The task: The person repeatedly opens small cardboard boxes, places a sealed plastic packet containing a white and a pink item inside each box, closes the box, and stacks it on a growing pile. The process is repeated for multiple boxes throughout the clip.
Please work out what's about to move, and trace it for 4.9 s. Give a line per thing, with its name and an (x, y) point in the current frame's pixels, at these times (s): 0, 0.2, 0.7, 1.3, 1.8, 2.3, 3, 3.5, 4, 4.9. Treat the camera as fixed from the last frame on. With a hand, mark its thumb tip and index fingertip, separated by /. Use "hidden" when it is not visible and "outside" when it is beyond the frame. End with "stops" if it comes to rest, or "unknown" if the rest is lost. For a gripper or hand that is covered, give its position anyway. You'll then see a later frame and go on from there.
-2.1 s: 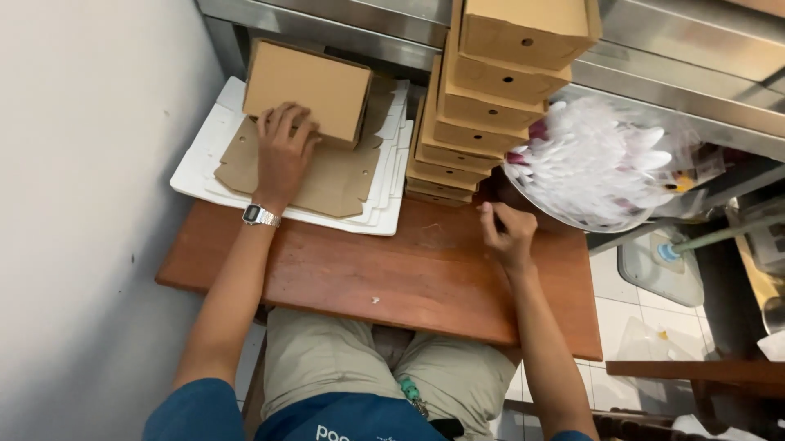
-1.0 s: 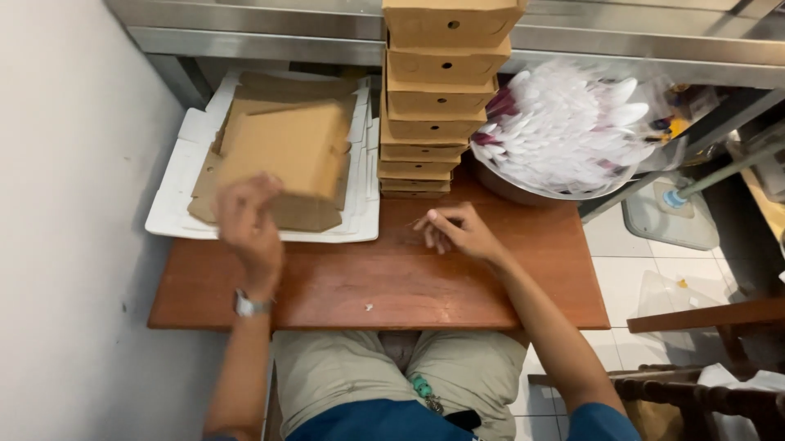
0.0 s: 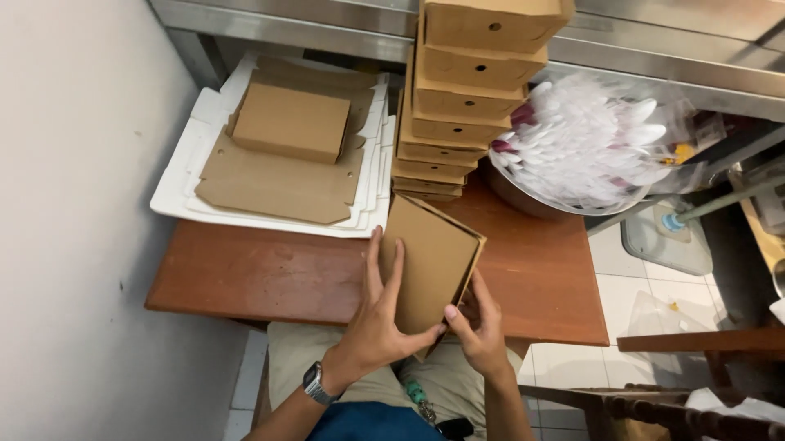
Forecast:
small brown cardboard box: (427, 269) (432, 274) (402, 275) (413, 277) (414, 269) (407, 265) (399, 257) (403, 264) (404, 251) (396, 258)
plastic packet with white spoon and pink item: hidden hidden hidden hidden hidden (561, 274) (433, 266) (437, 277) (434, 275) (415, 289)
left hand: (445, 326)/(398, 238) (432, 329)/(410, 245) (310, 260)/(335, 257) (344, 276)/(344, 224) (334, 280)/(349, 227) (331, 281)/(340, 233) (327, 276)/(340, 227) (330, 291)/(342, 231) (317, 284)/(326, 220) (356, 298)/(336, 248)
right hand: (447, 305)/(459, 257) (463, 312)/(484, 263) (478, 292)/(487, 258) (534, 201)/(533, 195) (544, 116)/(542, 115) (628, 235)/(615, 238) (432, 324)/(435, 309) (424, 343)/(426, 314) (414, 344)/(414, 327) (408, 335)/(399, 326)

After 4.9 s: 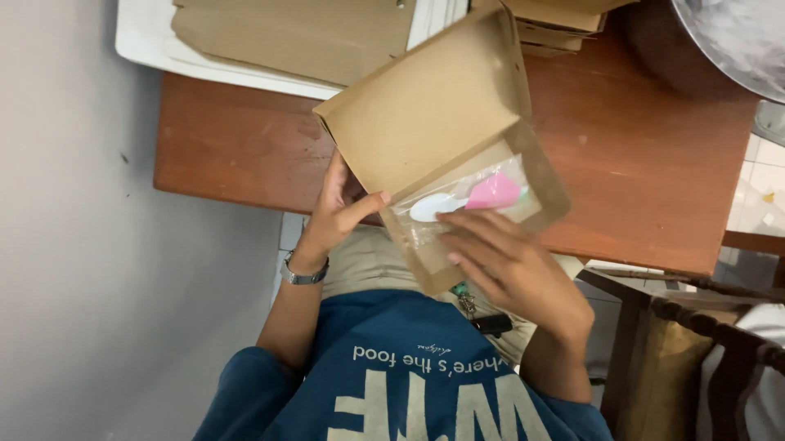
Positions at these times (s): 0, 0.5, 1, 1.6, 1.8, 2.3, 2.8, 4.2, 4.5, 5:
small brown cardboard box: (444, 149) (498, 185) (528, 147) (519, 167) (521, 169) (522, 174) (526, 175) (522, 172) (517, 175) (500, 181)
plastic packet with white spoon and pink item: (467, 201) (460, 232) (491, 194) (491, 189) (496, 190) (519, 215) (527, 221) hidden hidden hidden
left hand: (387, 194)/(362, 124) (436, 175)/(423, 107) (443, 128)/(437, 94) (441, 122)/(438, 100) (439, 122)/(436, 101) (416, 134)/(433, 113) (419, 165)/(431, 114) (426, 170)/(440, 121) (417, 172)/(439, 131) (438, 177)/(424, 120)
right hand: (450, 260)/(439, 246) (590, 204)/(605, 166) (615, 154)/(639, 127) (646, 180)/(617, 149) (652, 189)/(621, 146) (639, 242)/(609, 155) (631, 231)/(608, 157) (619, 212)/(607, 171) (614, 226)/(589, 186) (553, 204)/(600, 155)

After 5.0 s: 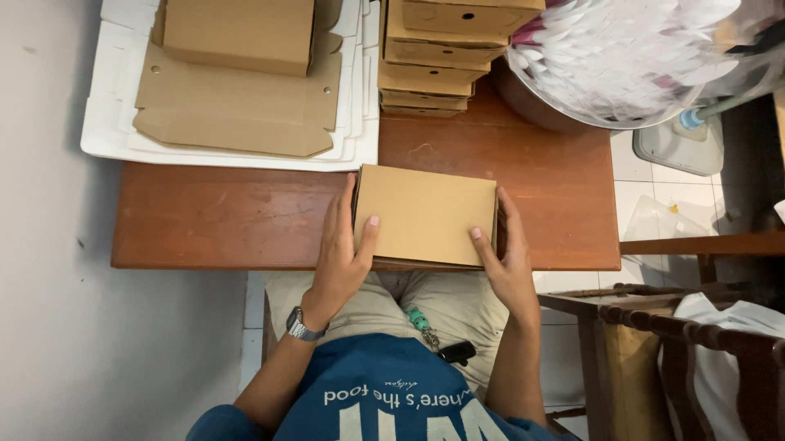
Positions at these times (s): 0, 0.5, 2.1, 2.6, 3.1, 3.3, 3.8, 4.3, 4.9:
small brown cardboard box: (426, 217) (435, 216) hidden hidden outside stops
small brown cardboard box: (239, 33) (239, 33) (239, 33) (239, 33) (239, 33) (239, 33) (231, 17) (381, 188) (417, 217)
right hand: (472, 229)/(499, 186) (495, 226)/(516, 187) (465, 196)/(450, 209) (466, 195)/(451, 209) (462, 209)/(448, 218) (463, 210)/(452, 220) (426, 174)/(425, 174) (446, 132)/(453, 163) (510, 103)/(485, 116)

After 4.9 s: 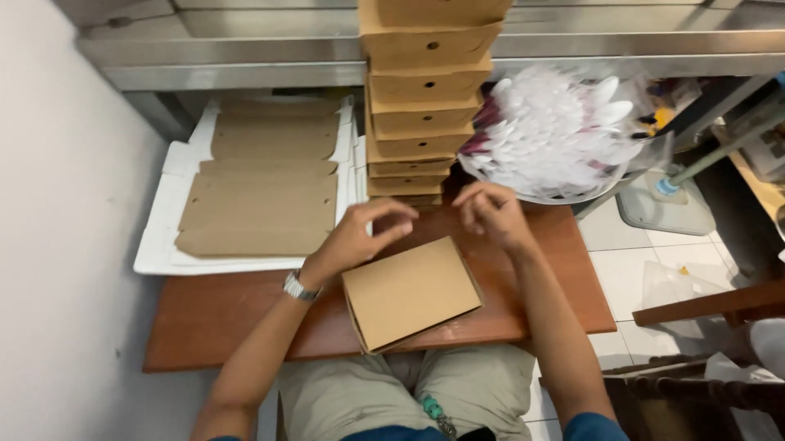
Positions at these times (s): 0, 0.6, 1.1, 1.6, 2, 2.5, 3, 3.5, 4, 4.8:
small brown cardboard box: (411, 294) (408, 299) (411, 297) (408, 280) (409, 273) (416, 273) (447, 262) (409, 288) (342, 274) (357, 267)
left hand: (411, 233)/(415, 217) (409, 264)/(417, 251) (411, 260)/(419, 241) (402, 254)/(416, 233) (403, 249)/(398, 231) (392, 267)/(405, 233) (401, 274)/(417, 225) (391, 246)/(397, 243) (295, 311)/(283, 295) (219, 220)/(323, 192)
right hand: (473, 197)/(458, 208) (431, 239)/(421, 235) (472, 276)/(439, 248) (416, 260)/(409, 241) (416, 311)/(388, 268) (435, 318)/(396, 258) (463, 251)/(430, 223) (514, 202)/(456, 229) (485, 264)/(425, 223) (450, 268)/(433, 238)

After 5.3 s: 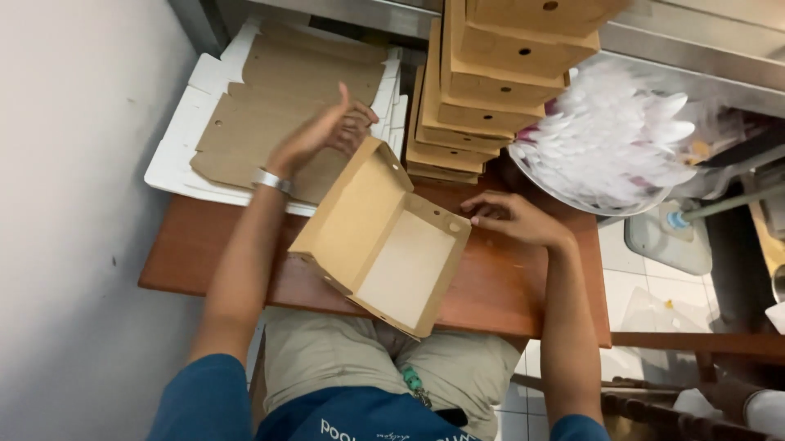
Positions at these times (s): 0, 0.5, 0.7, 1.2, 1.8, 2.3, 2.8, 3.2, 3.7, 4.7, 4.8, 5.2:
left hand: (339, 86)/(369, 122) (400, 148)/(398, 141) (410, 164)/(404, 147) (413, 182)/(404, 152) (413, 177)/(401, 158) stops
right hand: (472, 223)/(462, 208) (476, 194)/(481, 189) (470, 189)/(480, 179) (468, 188)/(476, 186) (467, 187)/(477, 185) (469, 188)/(481, 171) (460, 192)/(474, 173) (466, 191)/(477, 186) (469, 193)/(478, 188) (470, 190)/(475, 192) (470, 188)/(477, 202) (465, 210)/(468, 214)

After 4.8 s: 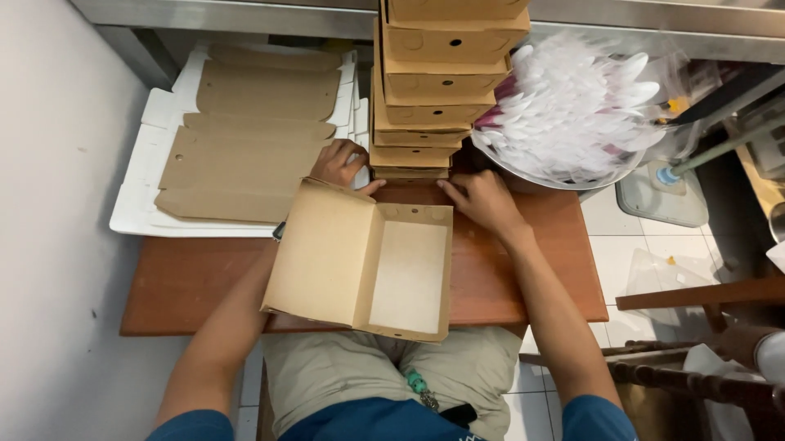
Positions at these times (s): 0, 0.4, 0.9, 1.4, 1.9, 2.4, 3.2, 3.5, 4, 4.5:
left hand: (382, 182)/(367, 166) (383, 181)/(367, 166) (380, 185)/(366, 169) (296, 128)/(286, 103) (320, 141)/(322, 126) (323, 135)/(321, 97) (342, 157)/(339, 139) (342, 154)/(339, 139) (317, 127)/(323, 115) (325, 164)/(334, 168)
right hand: (442, 186)/(453, 199) (439, 210)/(444, 213) (439, 213)/(441, 213) (439, 222)/(441, 220) (436, 218)/(438, 218) (436, 215)/(438, 217) stops

